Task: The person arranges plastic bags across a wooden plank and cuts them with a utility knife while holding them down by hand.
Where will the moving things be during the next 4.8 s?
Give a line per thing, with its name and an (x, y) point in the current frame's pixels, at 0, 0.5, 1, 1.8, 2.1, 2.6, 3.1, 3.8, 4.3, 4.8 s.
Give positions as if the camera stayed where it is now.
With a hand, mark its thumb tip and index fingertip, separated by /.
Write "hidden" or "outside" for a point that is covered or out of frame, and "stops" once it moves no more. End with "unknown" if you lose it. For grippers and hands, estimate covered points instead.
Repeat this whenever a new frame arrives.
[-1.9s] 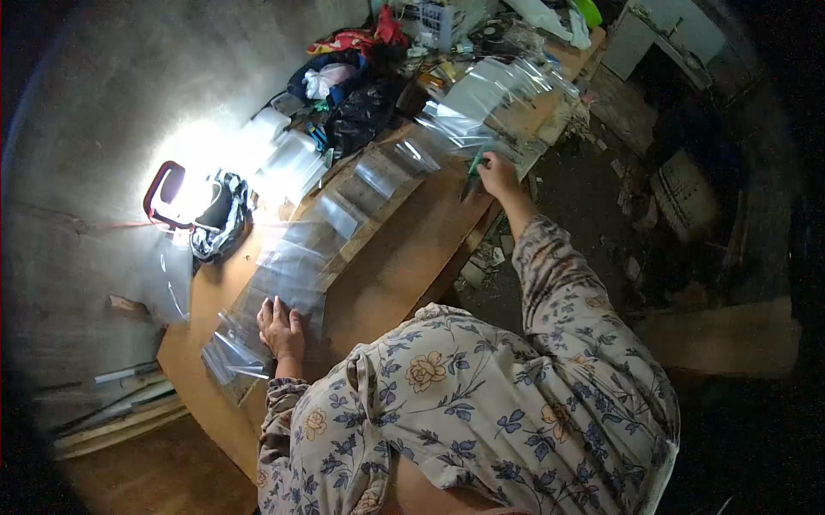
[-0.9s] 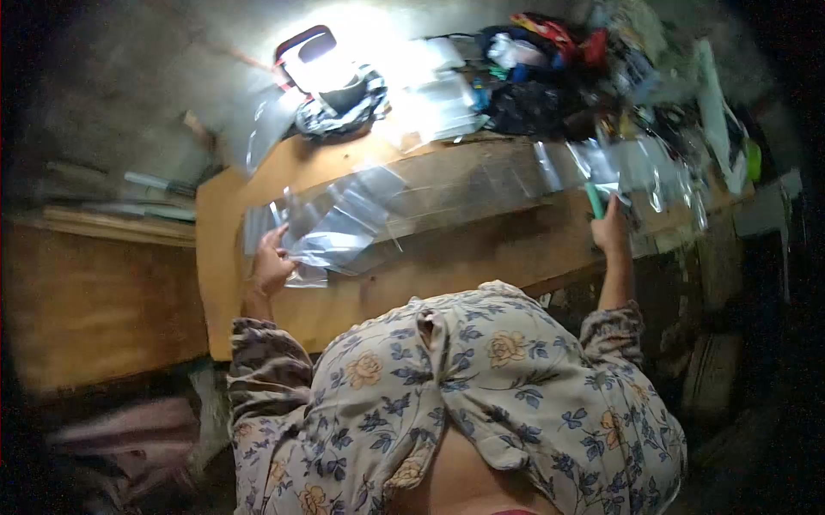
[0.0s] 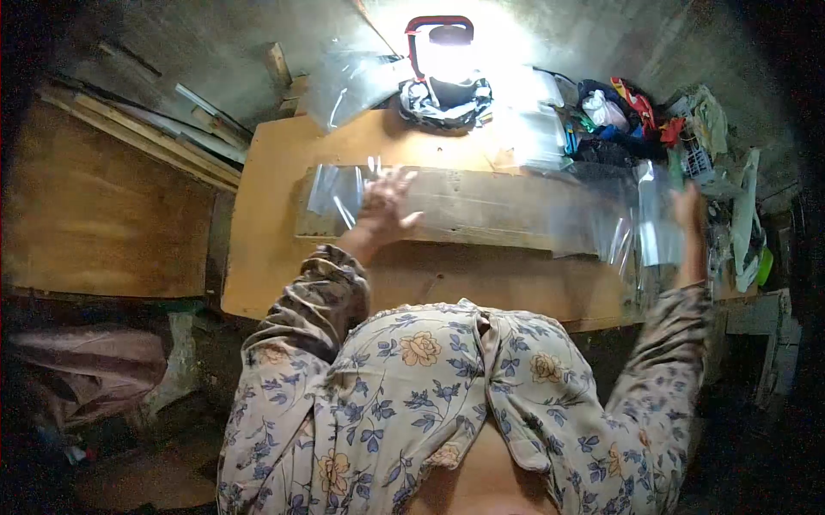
green-handled knife: (675, 174) (510, 178) (519, 198) (520, 188) (478, 192) (464, 225) (435, 178) (435, 179) (446, 178) (434, 177)
long strip of clear plastic bags: (516, 206) (531, 202) (530, 197) (502, 198) (498, 207) (487, 200) (468, 194) stops
left hand: (418, 216)/(411, 172) (467, 236)/(459, 199) (431, 216)/(419, 175) (395, 236)/(385, 203) (398, 210)/(418, 213) (403, 222)/(408, 219) (376, 210)/(372, 177) (379, 207)/(376, 173) unknown
right hand: (674, 191)/(682, 181) (510, 191)/(511, 175) (520, 205)/(523, 189) (506, 197)/(511, 187) (488, 176)/(466, 179) (428, 215)/(428, 216) (406, 172)/(408, 172) (408, 174)/(410, 173) (421, 172)/(423, 170) (406, 175)/(409, 181)

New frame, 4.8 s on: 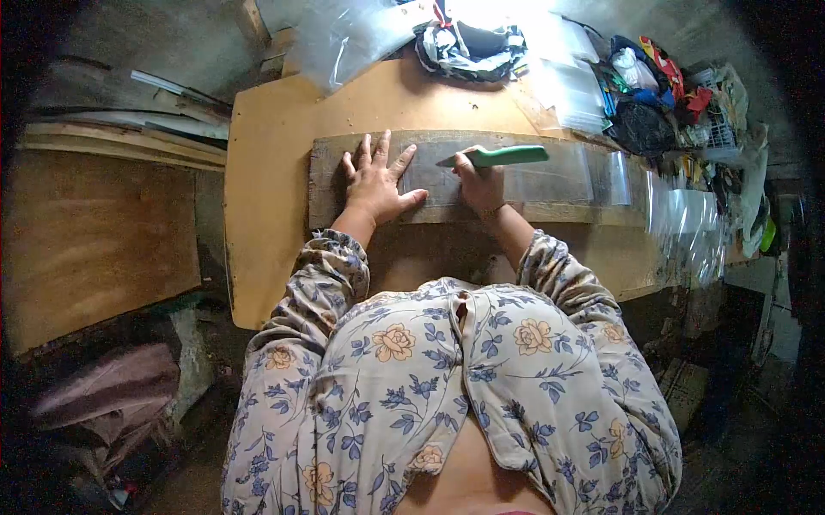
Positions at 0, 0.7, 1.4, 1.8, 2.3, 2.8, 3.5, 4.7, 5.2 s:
green-handled knife: (492, 157) (507, 154) (474, 158) (467, 148) (467, 143) (465, 140) (500, 157) (477, 161) (499, 153)
long strip of clear plastic bags: (531, 178) (536, 176) (523, 178) (519, 175) (516, 174) (514, 173) (525, 175) (509, 178) (516, 173)
right hand: (458, 154)/(459, 161) (473, 152)/(474, 153) (439, 155)/(436, 154) (429, 149)/(427, 148) (430, 140)/(423, 138) (428, 136)/(425, 136) (466, 157)/(462, 156) (444, 158)/(442, 157) (466, 154)/(460, 153)

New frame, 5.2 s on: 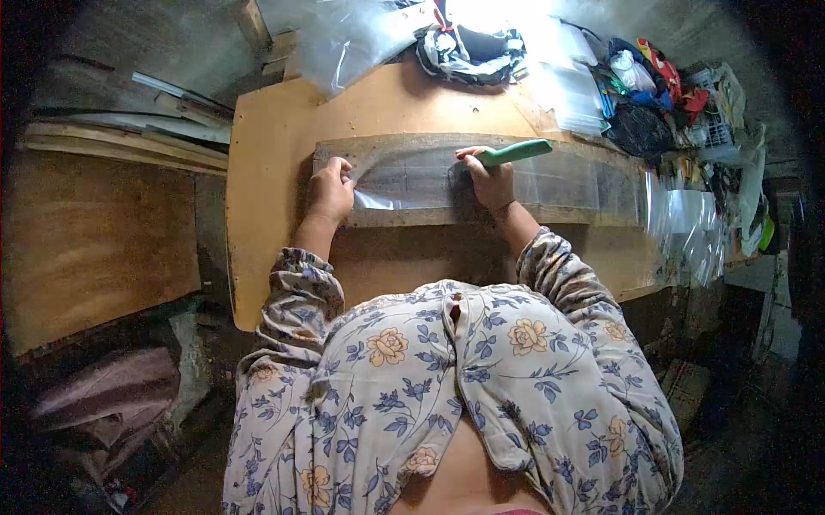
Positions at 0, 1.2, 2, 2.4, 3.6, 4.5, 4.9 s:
long strip of clear plastic bags: (518, 176) (508, 178) (517, 178) (500, 180) (482, 183) stops
left hand: (351, 181)/(348, 169) (312, 187)/(308, 175) (305, 188)/(300, 176) (286, 195)/(280, 186) (262, 201)/(260, 195) stops
right hand: (469, 157)/(462, 156) (461, 152)/(456, 151) (470, 154)/(464, 153) (452, 160)/(446, 159) (461, 164)/(455, 163) (465, 167)/(460, 167) (467, 167)/(461, 165)

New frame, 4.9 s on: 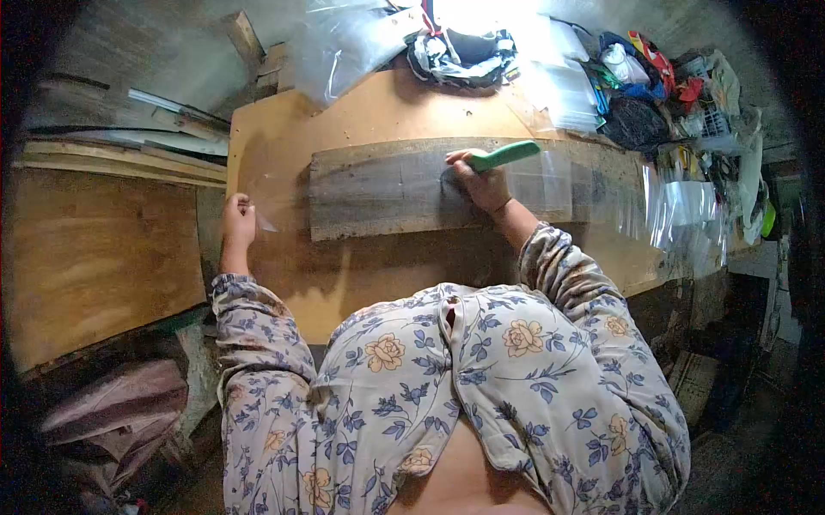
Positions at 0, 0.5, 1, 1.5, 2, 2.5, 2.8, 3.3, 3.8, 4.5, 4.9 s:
green-handled knife: (492, 160) (483, 161) (493, 150) (495, 163) (503, 153) (480, 158) (495, 154) (497, 152) (473, 161) (494, 155) (491, 157)
long strip of clear plastic bags: (473, 184) (469, 186) (469, 184) (470, 182) (471, 180) (462, 179) (462, 178) (466, 177) (452, 183) (458, 178) (459, 179)
left hand: (251, 206)/(246, 197) (340, 186)/(338, 162) unknown
right hand: (460, 163)/(454, 161) (447, 160)/(443, 160) (454, 148)/(451, 149) (460, 162)/(454, 162) (470, 151)/(464, 148) (445, 155)/(441, 156) (458, 158)/(453, 158) (463, 155)/(457, 155) (438, 162)/(433, 159) (459, 157)/(453, 155) (457, 160)/(451, 159)

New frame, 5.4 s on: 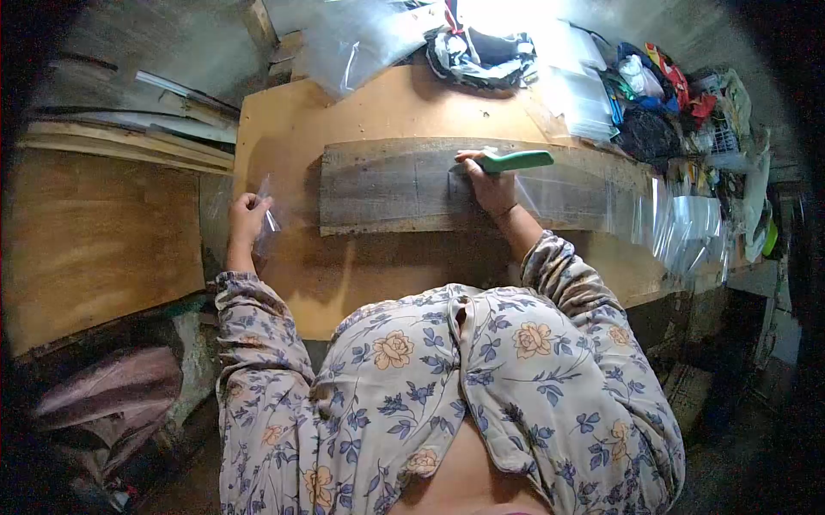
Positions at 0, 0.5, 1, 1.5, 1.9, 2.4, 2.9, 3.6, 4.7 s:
green-handled knife: (503, 162) (513, 163) (512, 163) (510, 161) (500, 167) (521, 162) (519, 161) (519, 159) (507, 164)
left hand: (268, 198)/(262, 204) (268, 194)/(261, 200) (266, 194)/(258, 200) (263, 193)/(257, 198) (256, 177)/(245, 163) (410, 187)/(410, 152) (407, 189)/(407, 154) (401, 190)/(399, 156) unknown

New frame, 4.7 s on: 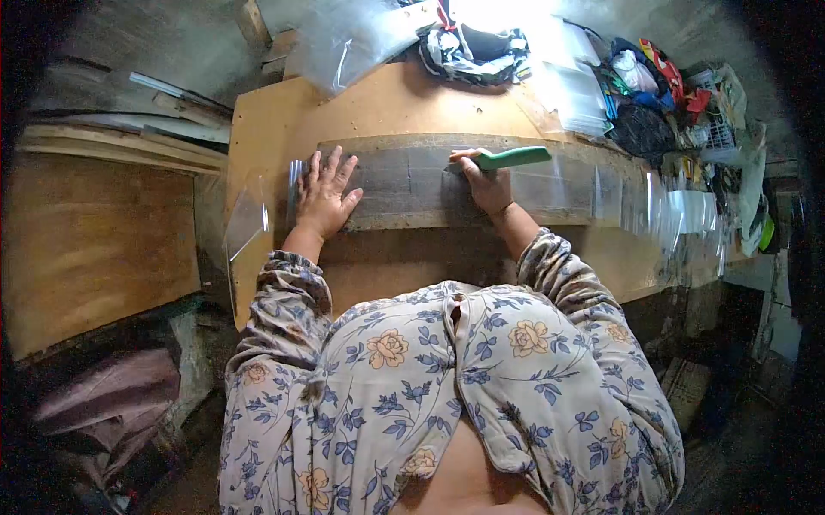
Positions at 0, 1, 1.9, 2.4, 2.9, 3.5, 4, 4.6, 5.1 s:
green-handled knife: (500, 160) (489, 165) (504, 159) (502, 165) (491, 159) (506, 157) (510, 155) (474, 155) (503, 159)
right hand: (464, 160)/(458, 157) (451, 163)/(446, 162) (467, 160)/(460, 159) (468, 164)/(460, 161) (454, 158)/(448, 156) (472, 161)/(466, 159) (474, 156)/(467, 152) (435, 156)/(430, 154) (465, 157)/(457, 153)

